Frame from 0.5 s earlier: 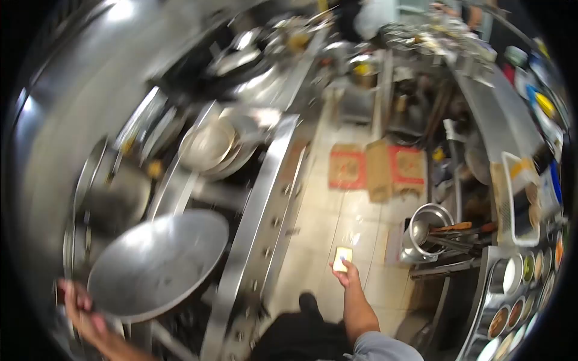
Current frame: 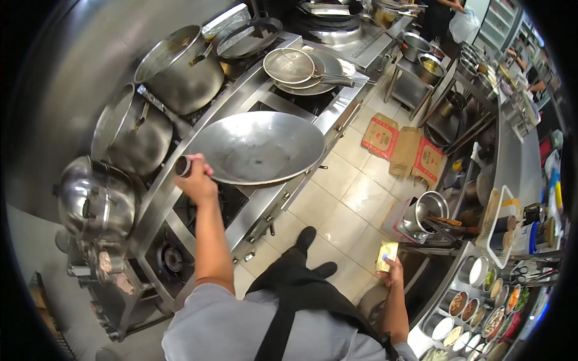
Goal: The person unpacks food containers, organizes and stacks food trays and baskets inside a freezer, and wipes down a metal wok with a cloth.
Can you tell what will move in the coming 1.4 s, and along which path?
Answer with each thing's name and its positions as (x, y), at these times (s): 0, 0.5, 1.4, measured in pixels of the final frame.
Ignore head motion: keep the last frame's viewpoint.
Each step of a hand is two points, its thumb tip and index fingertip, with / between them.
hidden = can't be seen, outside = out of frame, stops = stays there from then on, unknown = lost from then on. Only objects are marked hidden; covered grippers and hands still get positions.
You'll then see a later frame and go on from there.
large metal wok: (256, 148) (245, 143) (256, 124)
yellow butter block: (387, 256) (386, 270) (379, 276)
left hand: (197, 154)/(196, 158) (258, 168)/(254, 173) (319, 162)/(306, 147)
right hand: (385, 260)/(386, 255) (385, 274)/(386, 267) (381, 277)/(378, 275)

